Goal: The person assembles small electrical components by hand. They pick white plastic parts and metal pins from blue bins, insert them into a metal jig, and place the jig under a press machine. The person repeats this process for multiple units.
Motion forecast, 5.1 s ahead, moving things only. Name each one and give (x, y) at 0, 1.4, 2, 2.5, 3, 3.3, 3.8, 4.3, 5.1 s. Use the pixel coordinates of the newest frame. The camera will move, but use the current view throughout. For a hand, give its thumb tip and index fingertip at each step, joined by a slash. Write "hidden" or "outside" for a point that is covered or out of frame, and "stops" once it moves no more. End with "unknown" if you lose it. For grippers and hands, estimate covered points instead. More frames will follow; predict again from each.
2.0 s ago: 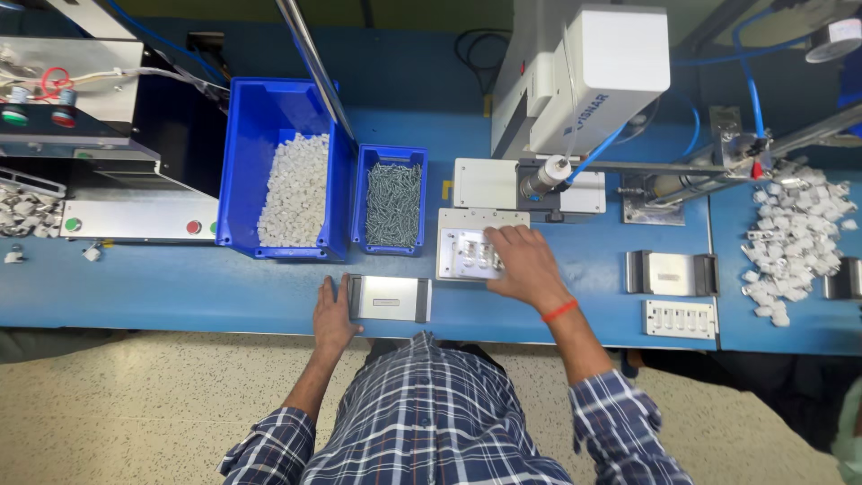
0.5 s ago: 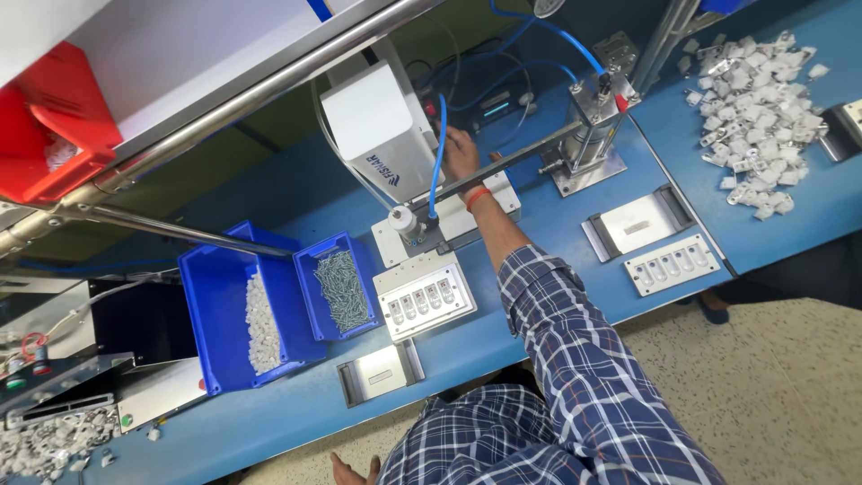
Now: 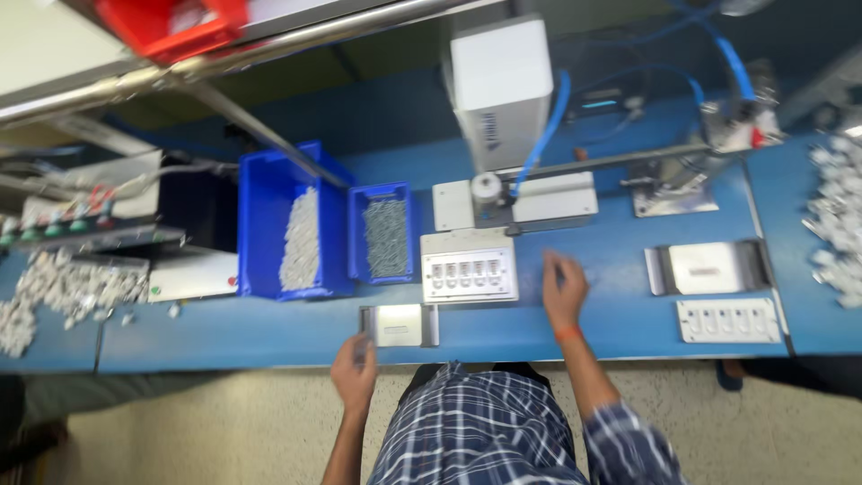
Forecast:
handful of metal pins: hidden (386, 241) (376, 248) (375, 251) (378, 251) (379, 251) (379, 253) stops
left hand: (369, 345)/(363, 334) (392, 244)/(391, 239) (369, 240)/(374, 236) (366, 240)/(372, 240) (367, 243)/(372, 243) (369, 244)/(374, 243) (366, 244)/(374, 243) (374, 247)/(379, 236) (368, 247)/(374, 241)
right hand: (549, 262)/(549, 257) (498, 357)/(517, 312) stops

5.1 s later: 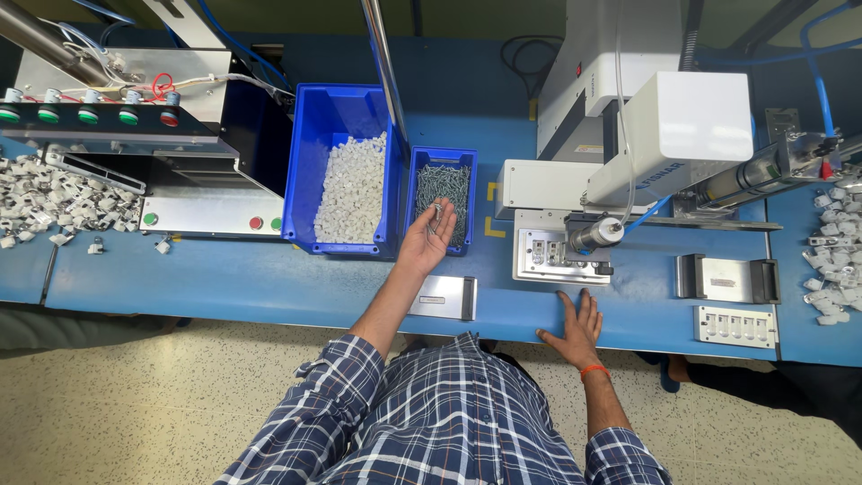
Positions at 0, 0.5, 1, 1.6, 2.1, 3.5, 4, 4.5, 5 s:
handful of metal pins: (436, 218) (435, 220) (437, 216) (436, 200) (438, 195) (448, 196) (444, 218) (450, 239) (440, 271)
left hand: (432, 206)/(438, 201) (433, 208)/(439, 204) (434, 208)/(438, 205) (428, 192)/(433, 188) (443, 194)/(448, 193) (459, 194)/(460, 194) (440, 208)/(446, 209) (445, 237)/(451, 229) (440, 272)/(443, 267)

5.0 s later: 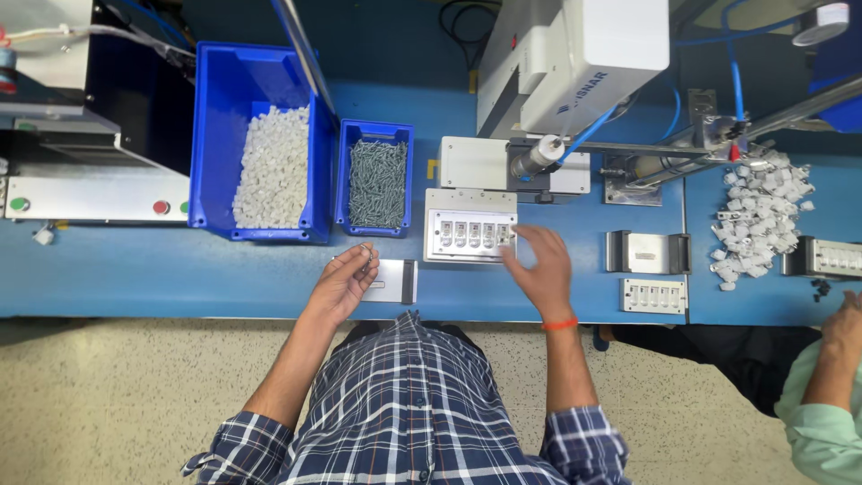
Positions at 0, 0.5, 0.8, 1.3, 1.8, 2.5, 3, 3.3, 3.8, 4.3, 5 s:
five-slot metal jig: (473, 234) (439, 240) (360, 273) (342, 293) (352, 285) (371, 281) stops
handful of metal pins: (365, 253) (347, 277) (327, 288) (306, 308) (318, 306) (345, 298) (338, 290) (336, 294) (352, 298) (352, 298) (339, 297)
left hand: (364, 254)/(368, 249) (344, 278)/(349, 273) (320, 293)/(328, 281) (299, 310)/(305, 299) (314, 307)/(321, 299) (338, 300)/(346, 295) (330, 296)/(338, 285) (329, 298)/(336, 286) (340, 299)/(350, 286) (347, 301)/(356, 290) (335, 304)/(340, 291)
right hand: (505, 252)/(516, 233) (468, 256)/(462, 209) (409, 287)/(400, 237) (363, 311)/(353, 273) (349, 311)/(343, 267) (336, 304)/(334, 295) (387, 286)/(388, 279) (389, 284)/(391, 280) (347, 308)/(345, 294) (347, 303)/(343, 296) (369, 283)/(371, 280)

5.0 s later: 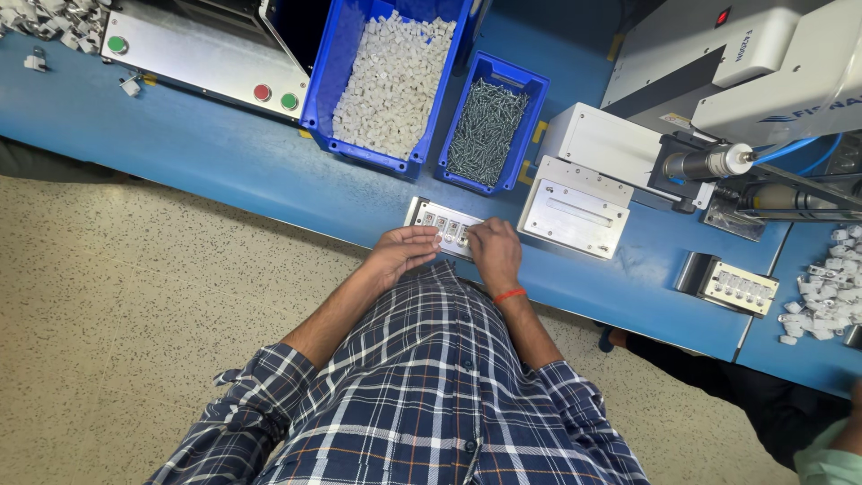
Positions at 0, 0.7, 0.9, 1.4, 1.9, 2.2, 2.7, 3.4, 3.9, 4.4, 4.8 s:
handful of metal pins: (435, 238) (440, 241) (438, 236) (422, 233) (419, 232) (423, 234) (432, 236) (411, 237) (425, 237) (423, 237) hidden
left hand: (432, 246)/(436, 232) (437, 245)/(442, 234) (429, 235)/(438, 227) (416, 233)/(425, 227) (417, 231)/(422, 227) (419, 230)/(424, 228) (428, 228)/(433, 229) (403, 237)/(406, 227) (425, 241)/(430, 206) (429, 240)/(435, 206) (401, 223)/(399, 203)
right hand: (470, 235)/(472, 232) (446, 245)/(448, 236) (454, 240)/(455, 231) (455, 234)/(456, 226) (456, 235)/(458, 226) (445, 238)/(448, 223) (433, 242)/(434, 230) (443, 228)/(446, 222) (429, 240)/(428, 228) (428, 245)/(428, 234) (437, 222)/(438, 218)

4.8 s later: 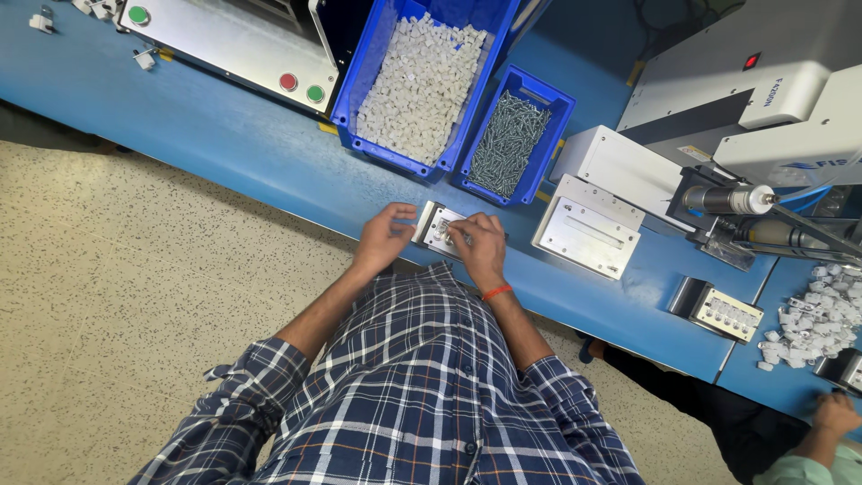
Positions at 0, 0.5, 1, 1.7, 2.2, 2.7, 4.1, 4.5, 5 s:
handful of white plastic parts: hidden hidden hidden (404, 112) (427, 171) (462, 227) (442, 232) (456, 243) (461, 240)
left hand: (414, 228)/(413, 207) (391, 188)/(394, 178) (430, 149)/(431, 119) (400, 99)/(409, 104) (424, 158)/(431, 163) (466, 224)/(473, 236) (437, 226)/(447, 237) (452, 240)/(461, 251) (463, 241)/(468, 251)
right hand: (450, 230)/(452, 226) (444, 227)/(451, 222) (484, 262)/(495, 257) (547, 286)/(549, 278) (536, 279)/(536, 264) (466, 246)/(476, 234) (497, 249)/(498, 245) (496, 246)/(499, 240) (479, 247)/(479, 236)

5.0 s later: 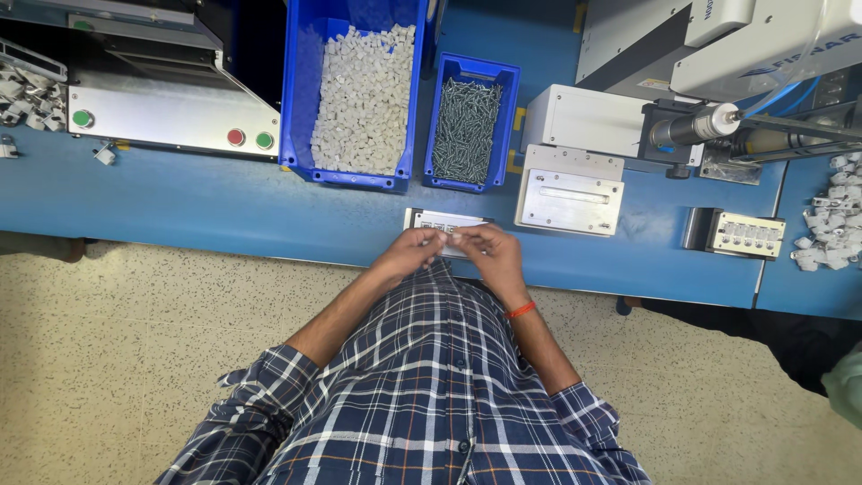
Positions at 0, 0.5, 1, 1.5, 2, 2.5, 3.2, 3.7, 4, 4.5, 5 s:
handful of white plastic parts: (442, 238) (417, 235) (405, 235) (419, 236) (418, 241) (416, 246) (407, 239) (420, 239) (427, 240) (413, 244) (413, 240)
left hand: (444, 239)/(452, 247) (414, 231)/(428, 229) (414, 229)/(422, 229) (427, 237)/(434, 231) (416, 233)/(428, 232) (408, 243)/(416, 240) (412, 235)/(421, 233) (418, 233)/(429, 233) (432, 237)/(440, 236) (408, 236)/(413, 236) (412, 243)/(419, 236)
right hand: (457, 242)/(455, 231) (470, 238)/(471, 230) (468, 235)/(471, 230) (448, 246)/(448, 229) (460, 233)/(462, 226) (454, 237)/(456, 233) (457, 233)/(459, 226) (451, 232)/(454, 224) (435, 246)/(432, 230) (448, 234)/(448, 226) (445, 229)/(450, 223)

